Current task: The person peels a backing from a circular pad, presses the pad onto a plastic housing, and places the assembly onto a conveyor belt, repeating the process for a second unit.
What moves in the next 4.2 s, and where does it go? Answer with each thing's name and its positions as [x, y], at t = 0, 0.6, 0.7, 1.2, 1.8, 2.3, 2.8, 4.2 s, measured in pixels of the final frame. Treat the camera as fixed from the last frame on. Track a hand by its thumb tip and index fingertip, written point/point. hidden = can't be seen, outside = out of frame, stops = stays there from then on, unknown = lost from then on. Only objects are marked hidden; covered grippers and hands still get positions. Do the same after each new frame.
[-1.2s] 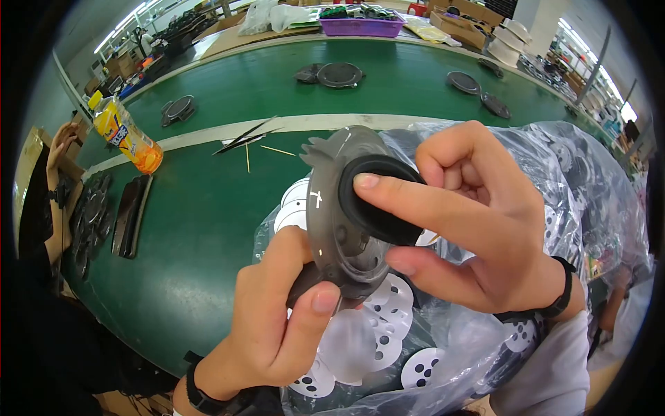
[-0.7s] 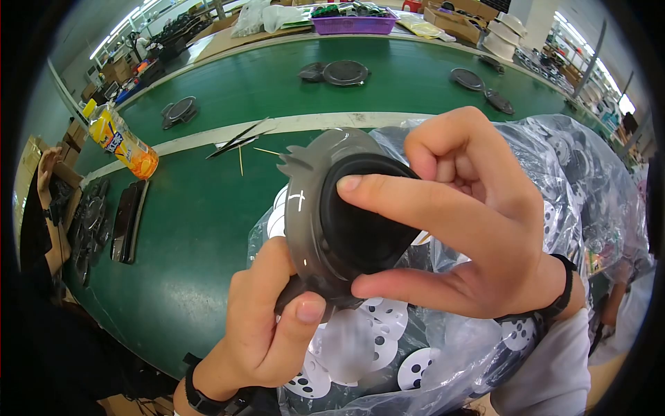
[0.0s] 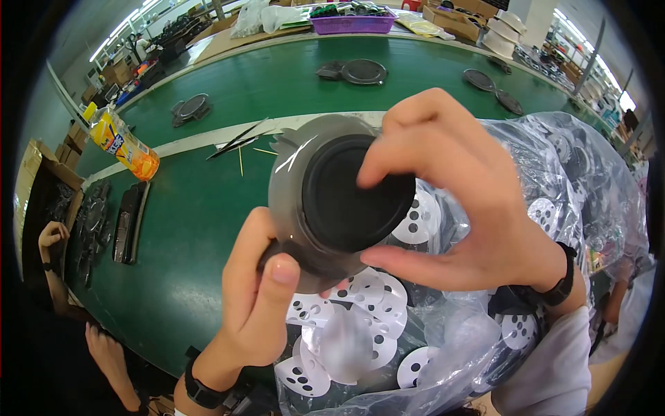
translucent gray plastic housing: [324, 206] [336, 214] [331, 209] [334, 211] [315, 218] [332, 201] [327, 242] [370, 51]
black circular pad: [359, 193] [361, 175] [356, 189] [361, 200] [346, 205] [342, 211] [331, 252] [370, 51]
wooden toothpick: [443, 199] [463, 163] [451, 190] [448, 215] [445, 173] [442, 148] hidden hidden
left hand: [283, 253]/[316, 232] [285, 251]/[318, 224] [277, 257]/[313, 222] [261, 268]/[306, 230] [257, 290]/[296, 212] [311, 288]/[306, 195] [336, 276]/[309, 217] [208, 184]/[214, 186]
right hand: [387, 234]/[373, 175] [430, 182]/[393, 175] [416, 209]/[383, 187] [413, 241]/[374, 192] [382, 284]/[356, 204] [390, 217]/[381, 171] [371, 261]/[387, 225] [473, 75]/[475, 74]

